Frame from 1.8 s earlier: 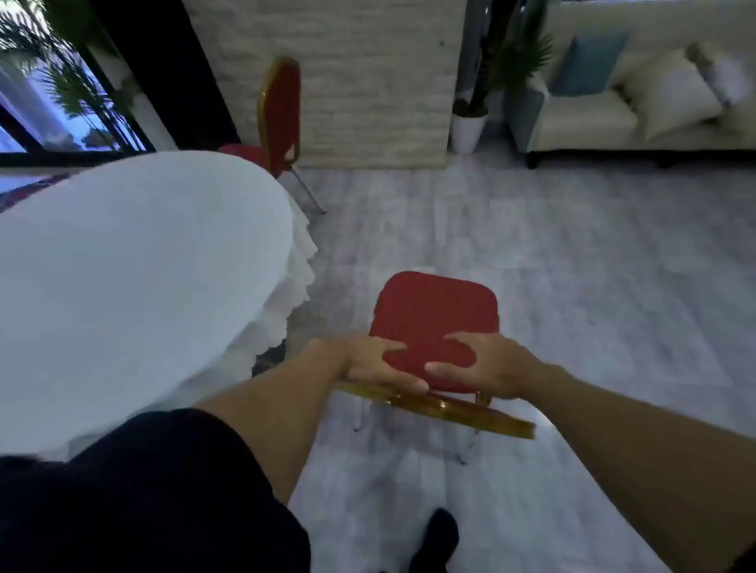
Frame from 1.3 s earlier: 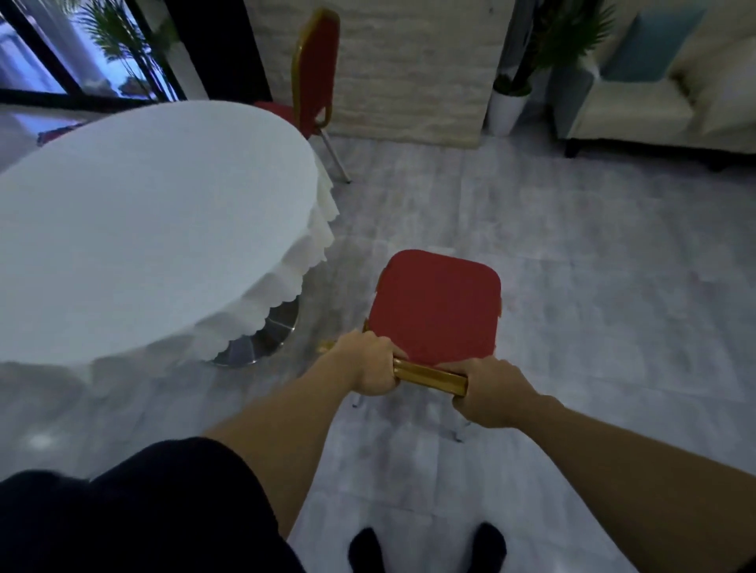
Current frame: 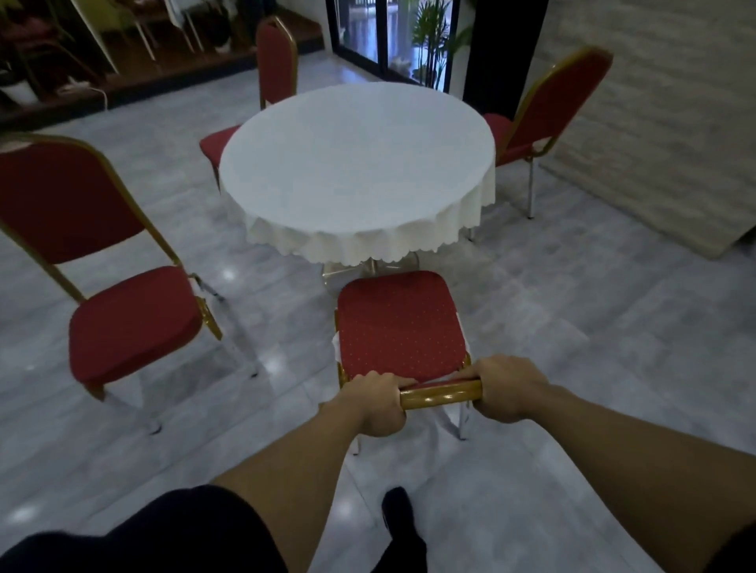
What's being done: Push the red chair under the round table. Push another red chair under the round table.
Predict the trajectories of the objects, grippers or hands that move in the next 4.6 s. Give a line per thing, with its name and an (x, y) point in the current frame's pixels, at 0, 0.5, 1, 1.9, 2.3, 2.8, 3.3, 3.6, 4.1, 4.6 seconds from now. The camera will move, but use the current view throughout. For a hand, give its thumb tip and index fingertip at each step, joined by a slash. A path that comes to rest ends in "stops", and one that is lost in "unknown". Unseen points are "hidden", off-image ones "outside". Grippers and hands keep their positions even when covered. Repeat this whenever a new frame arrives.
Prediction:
red chair with gold frame: (402, 348) (397, 288) (474, 230) stops
red chair with gold frame: (537, 124) (537, 124) (537, 124) (537, 124) (537, 124) (537, 124) (537, 124) (537, 124) (537, 124) (524, 109)
left hand: (399, 409)/(420, 394) (392, 290)/(409, 285) (434, 272)/(414, 270) (604, 54)/(573, 57) (628, 11)/(605, 23) outside outside outside (584, 67)/(557, 65) (564, 75)/(556, 83)
right hand: (477, 392)/(442, 386) (450, 274)/(424, 274) (456, 278)/(445, 268) (621, 50)/(622, 67) (651, 2)/(645, 27) outside outside outside (605, 44)/(577, 49) (591, 71)/(582, 75)

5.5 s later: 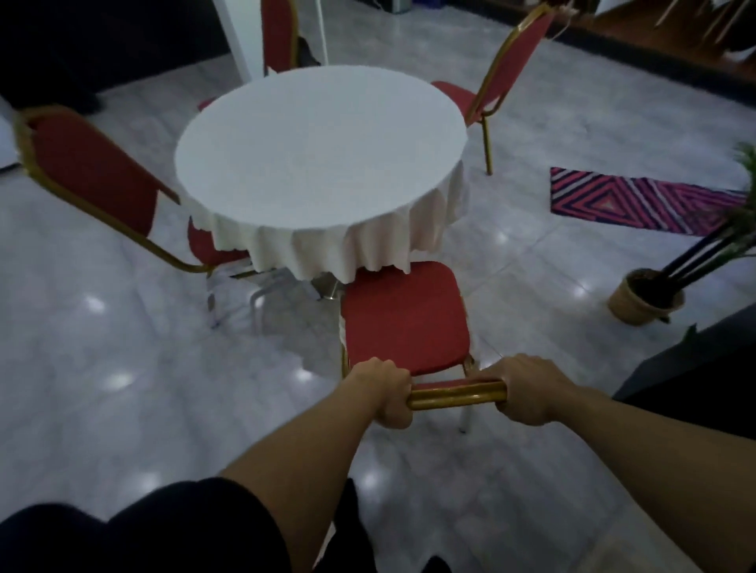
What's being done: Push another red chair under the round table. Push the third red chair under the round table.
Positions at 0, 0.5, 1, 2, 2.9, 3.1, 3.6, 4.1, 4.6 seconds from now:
red chair with gold frame: (405, 340) (383, 329) (383, 300) (412, 286) stops
left hand: (400, 408)/(394, 405) (387, 375)/(388, 366) (389, 297)/(398, 298) (471, 189)/(434, 187) (550, 23)/(521, 29) (549, 13)/(519, 23) outside outside outside
right hand: (495, 396)/(466, 391) (468, 344)/(449, 356) (459, 270)/(439, 277) (494, 181)/(483, 173) (567, 18)/(567, 31) (571, 7)/(569, 14) outside outside outside

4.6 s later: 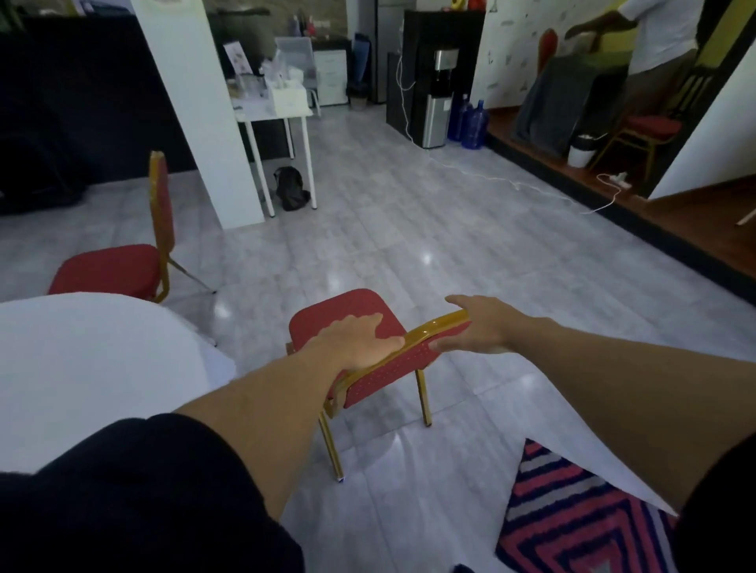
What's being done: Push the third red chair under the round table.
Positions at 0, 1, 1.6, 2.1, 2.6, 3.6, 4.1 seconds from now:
red chair with gold frame: (366, 352) (364, 349) (334, 360) (321, 412) (282, 430) (254, 444) (254, 444)
left hand: (406, 336)/(379, 311) (387, 361)/(390, 351) (421, 339)/(411, 340) (439, 342)/(427, 345) (369, 351)/(357, 352) (299, 265)/(278, 307) (224, 208)/(196, 234)
right hand: (428, 346)/(446, 297) (439, 340)/(417, 336) (429, 298)/(418, 308) (414, 293)/(400, 312) (347, 300)/(336, 321) (300, 265)/(267, 282) (220, 194)/(202, 210)

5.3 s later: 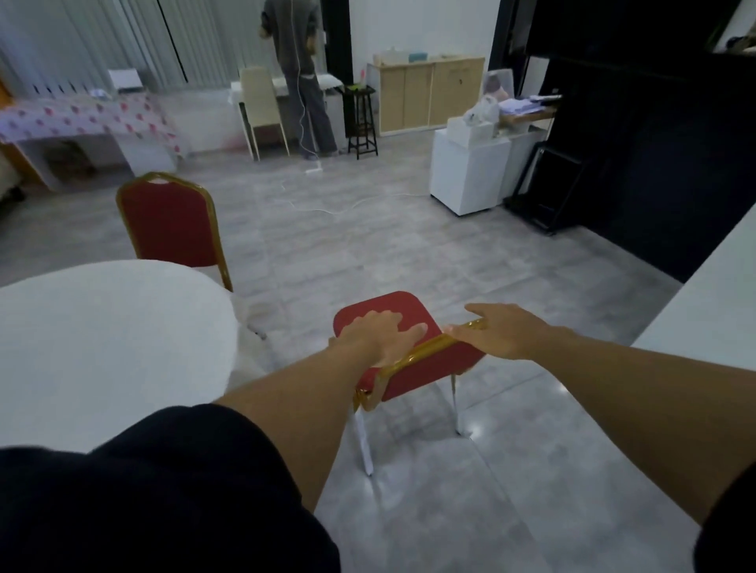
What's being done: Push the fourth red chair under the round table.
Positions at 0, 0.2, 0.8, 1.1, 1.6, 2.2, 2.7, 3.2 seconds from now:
red chair with gold frame: (402, 352) (402, 352) (404, 348) (404, 347) (372, 356) (353, 390) (319, 388) (302, 395)
left hand: (427, 322)/(397, 314) (452, 322)/(417, 311) (418, 365)/(425, 358) (423, 366)/(428, 359) (435, 357)/(429, 349) (452, 360)/(437, 349) (396, 363)/(389, 359) (368, 353)/(359, 350)
right hand: (439, 324)/(465, 305) (451, 318)/(471, 294) (451, 346)/(448, 342) (474, 340)/(469, 343) (461, 314)/(446, 324) (449, 311)/(441, 323) (392, 308)/(390, 316) (362, 307)/(347, 320)

